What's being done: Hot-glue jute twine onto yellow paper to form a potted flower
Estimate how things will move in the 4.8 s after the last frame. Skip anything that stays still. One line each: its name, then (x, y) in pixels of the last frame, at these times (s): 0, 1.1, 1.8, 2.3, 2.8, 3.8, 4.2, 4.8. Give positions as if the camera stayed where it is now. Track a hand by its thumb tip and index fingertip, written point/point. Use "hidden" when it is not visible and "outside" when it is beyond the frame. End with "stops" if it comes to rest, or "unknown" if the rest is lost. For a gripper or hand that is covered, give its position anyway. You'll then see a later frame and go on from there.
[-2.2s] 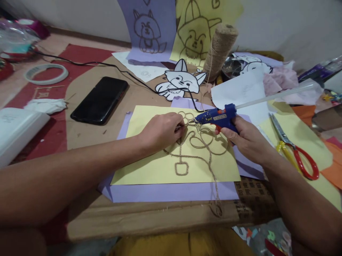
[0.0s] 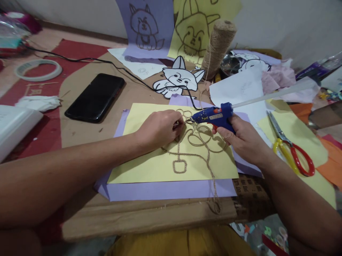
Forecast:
blue hot glue gun: (217, 116) (218, 115) (218, 116) (216, 117) (219, 115) (216, 117) (218, 115) (229, 105)
right hand: (216, 128)/(215, 123) (217, 128)/(216, 123) (217, 128)/(216, 124) (216, 130)/(216, 126) (218, 128)/(217, 124) (217, 130)/(217, 127) (217, 129)/(216, 124) (229, 115)/(225, 116)

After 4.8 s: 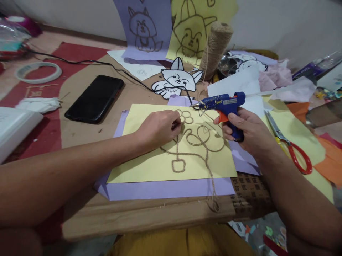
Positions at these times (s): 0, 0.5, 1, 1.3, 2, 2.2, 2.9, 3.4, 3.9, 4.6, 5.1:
blue hot glue gun: (226, 105) (232, 100) (225, 97) (219, 101) (220, 106) stops
length of jute twine: (199, 144) (200, 144) (200, 145) (199, 144) (195, 147) (190, 147) (200, 129) (203, 140) (198, 152) (193, 151) (191, 153)
left hand: (177, 126)/(177, 127) (179, 125)/(176, 126) (182, 125)/(178, 125) (181, 125)/(179, 121) (175, 122)/(174, 123) (175, 121)/(174, 124) (174, 110)/(171, 114) (171, 115)/(175, 115) (169, 116)/(175, 116) (168, 117)/(176, 118) (170, 117)/(176, 118)
right hand: (226, 114)/(223, 116) (228, 109)/(233, 103) (224, 104)/(228, 99) (224, 105)/(230, 103) (201, 149)/(197, 137) (189, 163)/(188, 151) (219, 130)/(218, 129) (244, 118)/(237, 124) (211, 134)/(208, 135) (189, 125)/(184, 125) (190, 121)/(189, 120)

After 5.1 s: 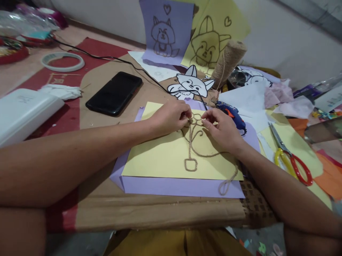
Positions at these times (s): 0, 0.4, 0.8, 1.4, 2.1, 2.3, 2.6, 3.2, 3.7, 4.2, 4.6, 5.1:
length of jute twine: (202, 154) (203, 153) (203, 154) (204, 154) (208, 154) (208, 154) (208, 154) (208, 154) (208, 154) (210, 145) (215, 128) (215, 127)
left hand: (184, 118)/(190, 119) (184, 118)/(189, 119) (185, 118)/(189, 119) (187, 120)/(195, 124) (187, 122)/(195, 126) (187, 122)/(196, 126) (186, 122)/(195, 125) (187, 125)/(194, 123) (192, 119)/(196, 120) (190, 121)/(198, 124) (192, 120)/(198, 122) (199, 122)/(198, 122)
right hand: (203, 123)/(202, 122) (199, 120)/(200, 121) (198, 122)/(199, 122) (196, 121)/(199, 118) (203, 111)/(205, 109) (210, 113)/(204, 114) (211, 123)/(200, 123) (205, 122)/(206, 121) (213, 136)/(209, 140) (212, 139)/(213, 141) (219, 121)/(220, 122) (216, 121)/(218, 116)

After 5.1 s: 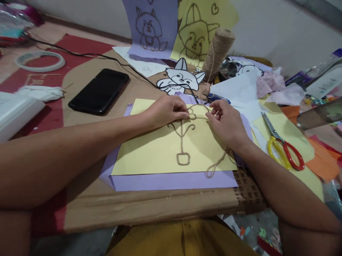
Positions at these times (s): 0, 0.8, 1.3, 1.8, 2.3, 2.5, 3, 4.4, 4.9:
length of jute twine: (204, 119) (198, 144) stops
left hand: (190, 116)/(189, 117) (196, 102)/(194, 105) (191, 107)/(194, 112) (186, 102)/(185, 108) (201, 112)/(200, 117) (198, 111)/(197, 116) (192, 111)/(193, 114) (167, 83)/(163, 98) (173, 101)/(177, 103)
right hand: (207, 114)/(209, 109) (218, 104)/(211, 106) (206, 123)/(194, 105) (213, 114)/(205, 109) (210, 114)/(201, 115) (206, 119)/(196, 113) (195, 134)/(189, 110) (201, 133)/(196, 125) (194, 142)/(196, 144)

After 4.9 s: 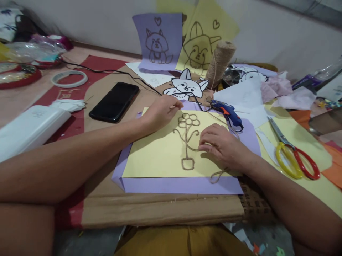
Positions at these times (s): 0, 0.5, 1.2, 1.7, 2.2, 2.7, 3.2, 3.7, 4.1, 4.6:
yellow paper with twine flower: (184, 144) (184, 144) (184, 144) (184, 144) (189, 151) (187, 128) (203, 101) (209, 92) (210, 91) (209, 94)
left hand: (178, 108)/(182, 110) (179, 111)/(183, 112) (177, 110)/(182, 110) (176, 111)/(174, 105) (173, 123)/(170, 116) (168, 93)/(161, 93) (159, 51)/(157, 58) (166, 75)/(170, 74) (165, 75)/(170, 73) (165, 77)/(169, 77)
right hand: (198, 147)/(201, 149) (194, 143)/(192, 121) (197, 142)/(194, 118) (209, 130)/(209, 121) (208, 130)/(210, 114) (218, 118)/(225, 101) (235, 107)/(232, 102) (236, 105)/(236, 101) (238, 104)/(235, 101) (237, 106)/(236, 103)

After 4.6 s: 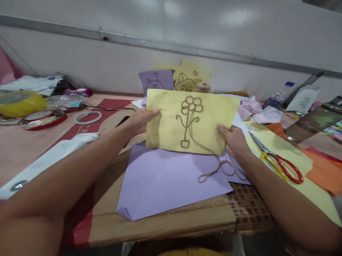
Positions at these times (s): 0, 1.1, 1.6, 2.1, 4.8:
yellow paper with twine flower: (190, 122) (189, 122) (192, 119) (192, 120) (175, 153)
left hand: (162, 112)/(165, 111) (159, 106)/(163, 109) (162, 112)/(164, 113) (162, 115)/(165, 113) (164, 123)/(160, 126)
right hand: (216, 126)/(217, 124) (215, 126)/(215, 123) (218, 124)/(219, 120) (218, 125)/(218, 122) (205, 141)/(206, 136)

